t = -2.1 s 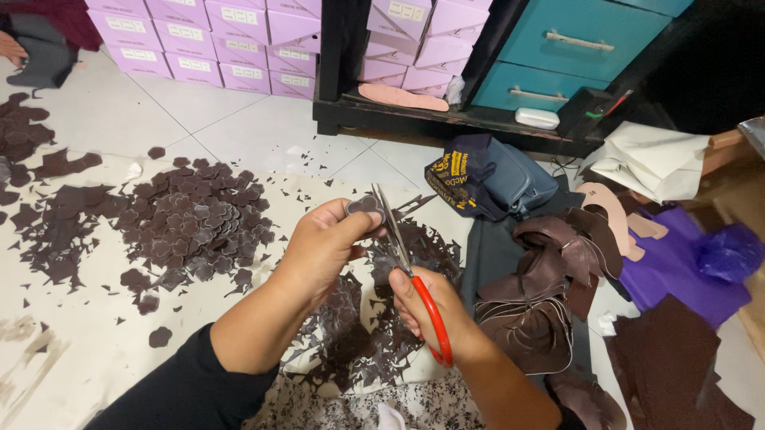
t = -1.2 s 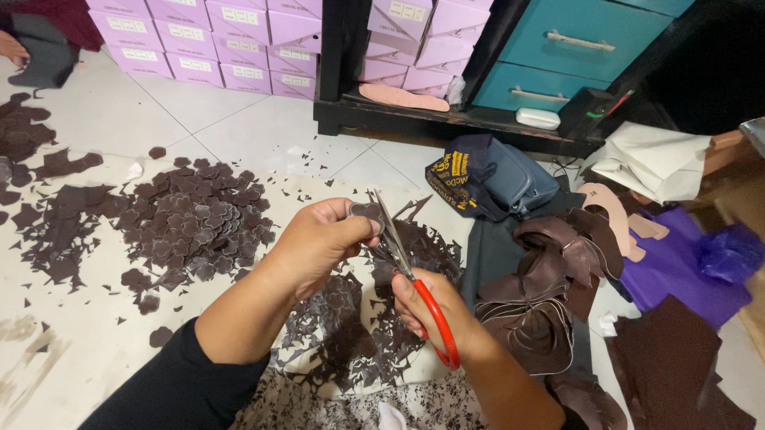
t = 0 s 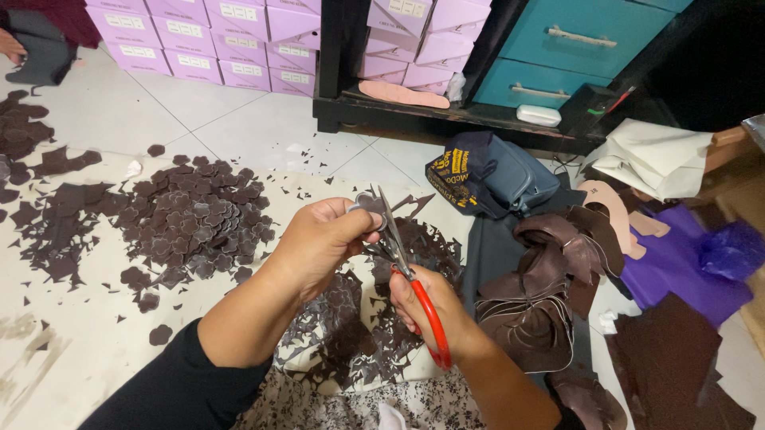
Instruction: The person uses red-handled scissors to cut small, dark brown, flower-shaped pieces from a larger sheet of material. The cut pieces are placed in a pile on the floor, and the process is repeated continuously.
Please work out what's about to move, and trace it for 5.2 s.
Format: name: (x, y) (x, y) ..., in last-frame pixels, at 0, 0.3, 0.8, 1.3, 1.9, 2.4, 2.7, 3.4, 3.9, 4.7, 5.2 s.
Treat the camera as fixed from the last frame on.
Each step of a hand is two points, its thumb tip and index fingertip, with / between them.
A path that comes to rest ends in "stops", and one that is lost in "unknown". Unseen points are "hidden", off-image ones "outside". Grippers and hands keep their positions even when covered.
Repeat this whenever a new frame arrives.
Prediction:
red-handled scissors: (410, 276) (411, 276) (411, 275) (407, 271) (408, 270) (408, 270) (404, 271) (408, 271) (405, 263) (404, 256) (437, 237)
small brown flower-shaped cutout: (371, 208) (371, 207) (368, 208) (371, 215) (375, 224) (376, 224) (369, 219) (376, 218) (370, 209) (367, 195) (368, 209)
left hand: (374, 218)/(372, 224) (374, 216)/(369, 223) (368, 213)/(367, 221) (372, 218)/(372, 212) (374, 224)/(369, 222) (377, 223)/(366, 225) (368, 218)/(364, 214) (376, 220)/(377, 222) (372, 213)/(376, 215) (360, 203)/(360, 205) (361, 213)/(358, 215)
right hand: (398, 275)/(399, 301) (399, 276)/(402, 303) (400, 277)/(400, 300) (397, 274)/(391, 296) (399, 271)/(396, 297) (396, 269)/(398, 299) (394, 271)/(397, 299) (400, 271)/(395, 299) (395, 262)/(394, 294) (396, 254)/(394, 288) (390, 255)/(407, 255)

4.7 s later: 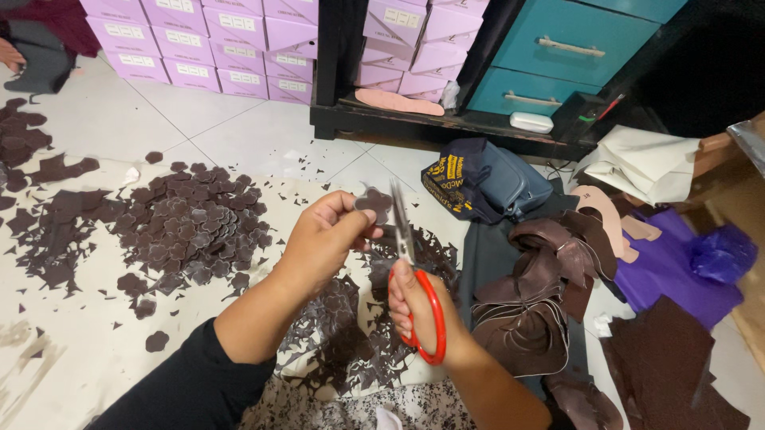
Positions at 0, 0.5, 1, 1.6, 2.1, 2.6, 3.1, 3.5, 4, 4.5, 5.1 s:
red-handled scissors: (410, 265) (442, 247) (414, 254) (427, 240) (432, 241) (421, 252) (452, 249) (455, 254) (429, 259) (420, 260) (411, 259)
small brown flower-shaped cutout: (374, 205) (375, 219) (381, 236) (396, 247) hidden hidden hidden hidden hidden hidden hidden
left hand: (367, 213)/(367, 216) (368, 223)/(365, 225) (374, 241)/(372, 244) (393, 250)/(390, 253) (260, 209)/(254, 199) (269, 255)/(254, 244) (345, 321)/(299, 306) (348, 323)/(320, 300) (346, 317)/(342, 300) (337, 322)/(319, 313) (267, 348)/(253, 347)
right hand: (403, 263)/(400, 297) (396, 265)/(413, 264) (377, 278)/(393, 267) (397, 268)/(413, 264) (410, 268)/(422, 265) (406, 277)/(416, 273) (439, 269)/(454, 269) (438, 275)/(444, 274) (415, 282)/(420, 279) (407, 284)/(412, 282) (397, 285)/(404, 281)

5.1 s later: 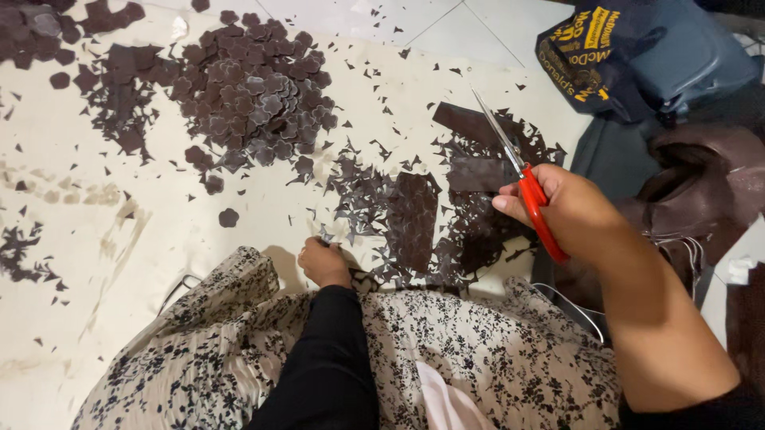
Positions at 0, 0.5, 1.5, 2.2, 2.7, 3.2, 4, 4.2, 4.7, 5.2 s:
red-handled scissors: (524, 173) (515, 172) (520, 192) (561, 140) (622, 131) (642, 131) (729, 134) (756, 136) (708, 154) (573, 185)
brown strip with traced flower outlines: (414, 221) (414, 221) (417, 213) (529, 153) (648, 125) (602, 156) outside outside hidden (689, 190)
left hand: (334, 242)/(321, 238) (323, 194)/(320, 199) (420, 240)/(412, 228) (487, 141)/(466, 143) outside unknown
right hand: (497, 205)/(505, 201) (489, 204)/(498, 199) (499, 218)/(506, 209) (516, 145)/(523, 155) (546, 131)/(568, 141) (566, 149)/(593, 150) (609, 144)/(648, 146) (630, 146)/(670, 149) (593, 164)/(641, 163) (521, 192)/(542, 179)

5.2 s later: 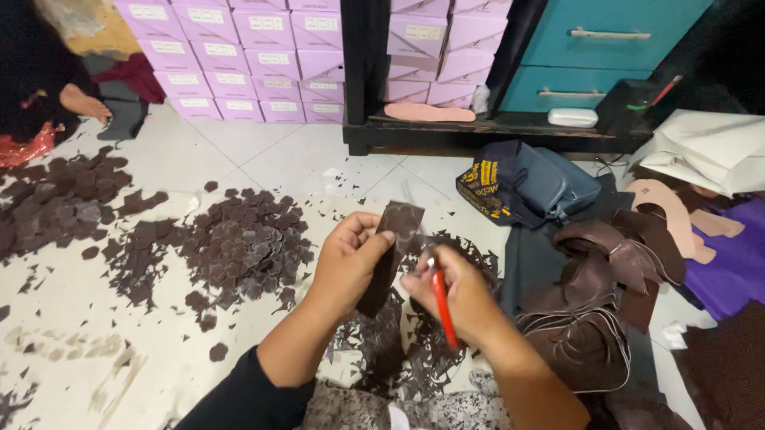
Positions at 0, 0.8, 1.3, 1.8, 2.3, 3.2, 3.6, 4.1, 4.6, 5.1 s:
brown strip with traced flower outlines: (388, 257) (395, 262) (378, 255) (387, 265) (388, 268) (377, 274) (371, 284) (367, 278) (365, 284) (374, 281)
left hand: (388, 234)/(390, 228) (407, 231)/(413, 220) (389, 215)/(395, 216) (400, 227)/(402, 231) (400, 228)/(402, 231) (394, 230)/(395, 235) (393, 235)/(397, 238) (396, 231)/(403, 234) (398, 239)/(402, 243) (401, 233)/(407, 237)
right hand: (403, 282)/(418, 272) (421, 283)/(421, 278) (425, 271)/(416, 277) (427, 272)/(418, 286) (427, 272)/(419, 290) (426, 273)/(434, 299) (427, 285)/(434, 302) (432, 280)/(425, 291) (425, 280)/(433, 300) (426, 274)/(434, 298)

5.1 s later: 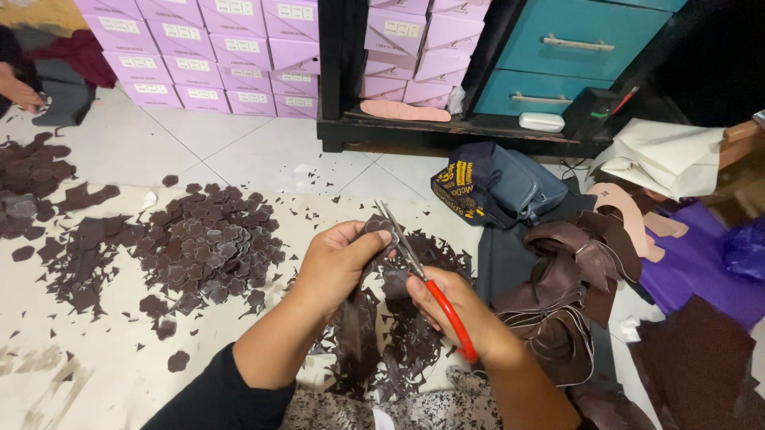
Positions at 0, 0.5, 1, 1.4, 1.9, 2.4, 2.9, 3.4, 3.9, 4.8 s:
brown strip with traced flower outlines: (356, 287) (368, 288) (365, 287) (381, 245) (378, 227) (332, 244) (333, 246) (328, 244) (325, 233) (326, 229)
left hand: (385, 235)/(391, 240) (385, 232)/(390, 236) (385, 233)/(392, 237) (398, 247)/(399, 268) (386, 236)/(417, 249) (384, 230)/(390, 233) (387, 232)/(393, 233) (379, 230)/(380, 231) (387, 232)/(387, 231) (383, 237)/(387, 229)
right hand: (411, 278)/(418, 303) (403, 277)/(410, 302) (406, 279)/(427, 305) (404, 280)/(428, 295) (422, 276)/(409, 288) (411, 274)/(407, 300) (413, 273)/(408, 296) (411, 278)/(411, 302) (412, 280)/(414, 309) (414, 287)/(409, 311)

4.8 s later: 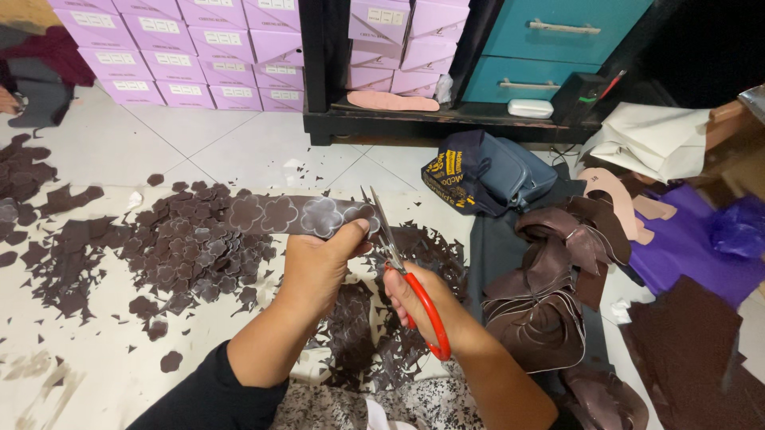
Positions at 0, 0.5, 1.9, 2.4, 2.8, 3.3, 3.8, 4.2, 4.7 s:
brown strip with traced flower outlines: (304, 216) (312, 203) (318, 221) (318, 228) (316, 204) (317, 191) (310, 200) (313, 203) (317, 204)
left hand: (360, 223)/(364, 215) (355, 221)/(355, 216) (369, 230)/(370, 225) (370, 229)/(371, 230) (358, 218)/(350, 213) (368, 224)/(359, 211) (366, 223)/(356, 214) stops

